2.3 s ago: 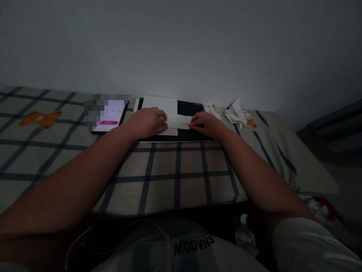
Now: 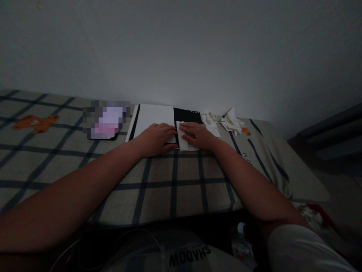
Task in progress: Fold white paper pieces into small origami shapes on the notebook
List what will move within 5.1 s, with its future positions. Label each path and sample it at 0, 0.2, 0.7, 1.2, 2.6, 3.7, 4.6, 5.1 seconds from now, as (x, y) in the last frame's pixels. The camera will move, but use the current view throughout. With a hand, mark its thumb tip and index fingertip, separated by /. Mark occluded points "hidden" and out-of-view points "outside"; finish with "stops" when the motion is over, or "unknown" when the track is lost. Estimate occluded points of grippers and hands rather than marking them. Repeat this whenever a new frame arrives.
right hand: (184, 137)/(178, 128) (183, 137)/(178, 128) (183, 137)/(178, 128) (182, 137)/(178, 127) (182, 136)/(178, 127) (180, 140)/(178, 126) (185, 147)/(180, 132) (186, 133)/(184, 133)

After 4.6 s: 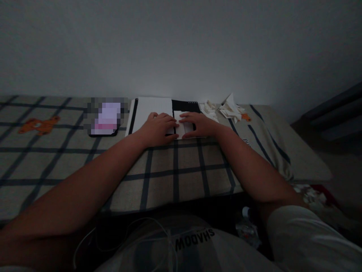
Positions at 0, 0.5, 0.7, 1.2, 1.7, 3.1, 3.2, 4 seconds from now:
right hand: (184, 138)/(178, 123) (184, 124)/(182, 124) (184, 124)/(183, 125) (182, 121)/(183, 123) (181, 118)/(179, 115) (181, 119)/(179, 115) (183, 118)/(180, 116) (182, 113)/(180, 114)

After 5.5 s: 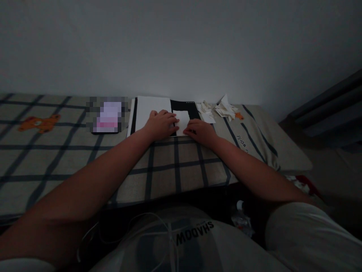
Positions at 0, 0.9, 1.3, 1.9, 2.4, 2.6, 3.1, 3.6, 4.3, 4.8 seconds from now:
small white paper piece: (182, 123) (181, 123) (181, 123) (182, 123) (181, 123) (181, 123) (182, 123) (181, 122) (186, 108) (172, 123)
left hand: (179, 128)/(179, 122) (179, 131)/(180, 121) (179, 131)/(180, 122) (179, 131)/(180, 122) (179, 131)/(180, 122) (179, 131)/(179, 121) (179, 131)/(179, 122) (178, 129)/(179, 120) (170, 113)/(169, 99) (171, 114)/(174, 117)
right hand: (185, 132)/(186, 133) (184, 126)/(185, 127) (183, 119)/(183, 121) (181, 111)/(181, 113) (184, 125)/(184, 126) (185, 130)/(186, 132) (186, 136)/(186, 138) (184, 138)/(182, 131) (199, 104)/(195, 107) (182, 105)/(180, 108)

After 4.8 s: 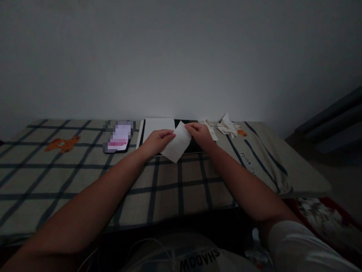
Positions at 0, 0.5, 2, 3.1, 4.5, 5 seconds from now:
small white paper piece: (177, 142) (171, 139) (176, 129) (175, 122) (175, 142) (176, 139)
left hand: (176, 134)/(179, 136) (168, 133)/(170, 131) (166, 131)/(166, 122) (163, 125)/(164, 131) (178, 135)/(181, 136) (179, 137)/(179, 133)
right hand: (186, 126)/(184, 128) (186, 130)/(185, 124) (191, 132)/(187, 129) (193, 123)/(192, 124) (186, 129)/(186, 127) (182, 128)/(182, 129)

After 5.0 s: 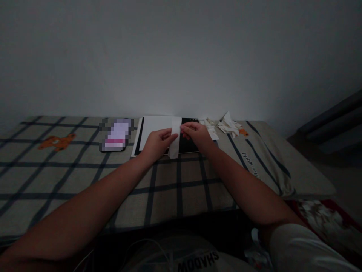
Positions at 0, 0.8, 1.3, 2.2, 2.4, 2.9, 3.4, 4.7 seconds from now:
small white paper piece: (175, 138) (178, 140) (180, 142) (181, 147) (181, 147) (181, 148) (179, 148) (178, 145)

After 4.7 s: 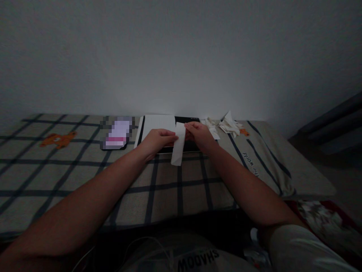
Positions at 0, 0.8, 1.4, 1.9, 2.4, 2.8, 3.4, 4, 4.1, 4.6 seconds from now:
small white paper piece: (179, 144) (177, 140) (179, 137) (178, 135) (178, 132) (179, 132) (179, 128) (180, 127) (179, 127) (178, 125)
right hand: (184, 124)/(184, 129) (181, 131)/(180, 132) (183, 128)/(183, 129) (182, 130)/(181, 131) stops

